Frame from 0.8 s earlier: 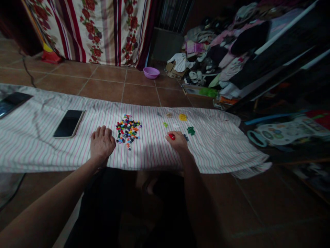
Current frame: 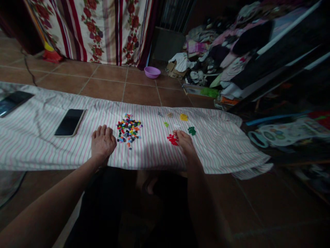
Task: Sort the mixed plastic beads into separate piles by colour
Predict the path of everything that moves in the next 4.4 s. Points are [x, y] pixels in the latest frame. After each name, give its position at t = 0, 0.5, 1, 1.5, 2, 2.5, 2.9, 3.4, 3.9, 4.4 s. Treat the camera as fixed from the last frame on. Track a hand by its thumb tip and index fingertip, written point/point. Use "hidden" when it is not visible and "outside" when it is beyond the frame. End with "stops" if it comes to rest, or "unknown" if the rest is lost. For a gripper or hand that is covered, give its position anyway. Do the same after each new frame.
red plastic bead: hidden hidden hidden hidden hidden hidden hidden [126, 128] [132, 128] [140, 128]

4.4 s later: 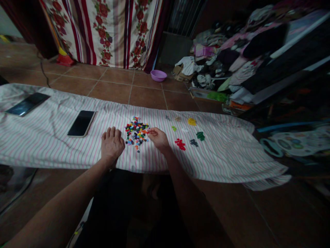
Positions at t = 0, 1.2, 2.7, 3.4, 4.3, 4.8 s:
red plastic bead: [147, 132] hidden [178, 137] hidden hidden hidden

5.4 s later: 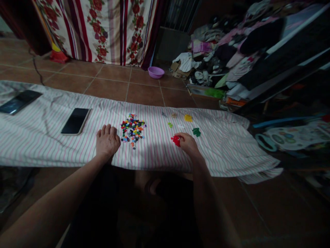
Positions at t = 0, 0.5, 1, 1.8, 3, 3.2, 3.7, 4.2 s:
red plastic bead: hidden hidden hidden hidden [139, 128] [150, 128] [179, 134] [180, 139]
right hand: [182, 140]/[174, 136] [164, 131]/[159, 130] [127, 131]/[125, 131] [125, 129]/[125, 131] [141, 131]/[140, 130] [151, 129]/[149, 129] [181, 134]/[178, 134] [184, 140]/[180, 139]

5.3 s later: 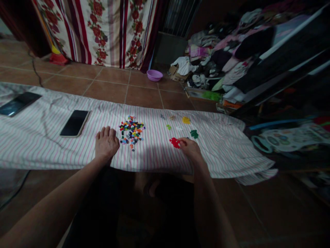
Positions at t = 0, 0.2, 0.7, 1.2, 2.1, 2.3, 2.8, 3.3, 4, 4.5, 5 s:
red plastic bead: hidden hidden hidden hidden hidden hidden hidden hidden [135, 128] [148, 129] [177, 135]
right hand: [182, 142]/[177, 141] [182, 142]/[177, 141] [182, 142]/[177, 141] [170, 133]/[167, 132] [125, 130]/[119, 129] [124, 130]/[120, 129] [122, 130]/[121, 130] [126, 127]/[123, 127] [136, 131]/[135, 129] [149, 132]/[148, 131] [179, 137]/[179, 135]

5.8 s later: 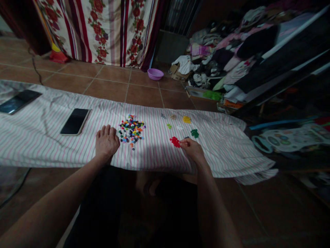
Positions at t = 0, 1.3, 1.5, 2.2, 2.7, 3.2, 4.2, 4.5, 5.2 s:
red plastic bead: hidden hidden hidden hidden hidden [124, 125] [165, 127] [179, 134] [178, 139]
right hand: [182, 145]/[181, 144] [173, 135]/[171, 136] [155, 131]/[153, 131] [124, 127]/[124, 129] [123, 127]/[124, 127] [126, 125]/[125, 127] [166, 129]/[164, 128] [180, 136]/[180, 134] [181, 141]/[178, 140]

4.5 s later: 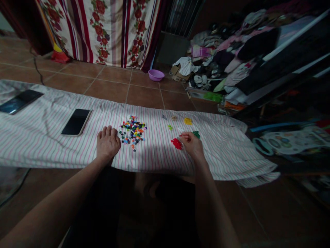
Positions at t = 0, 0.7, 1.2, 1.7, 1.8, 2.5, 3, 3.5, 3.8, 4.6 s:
pale plastic bead: hidden hidden hidden hidden hidden hidden hidden hidden [134, 138] [159, 131]
right hand: [181, 138]/[181, 136] [182, 143]/[179, 142] [181, 143]/[179, 141] [185, 143]/[180, 141] [184, 142]/[180, 140] [138, 142]/[136, 144] [134, 143]/[133, 143] [133, 143]/[132, 143] [135, 141]/[134, 141] [159, 132]/[160, 131]

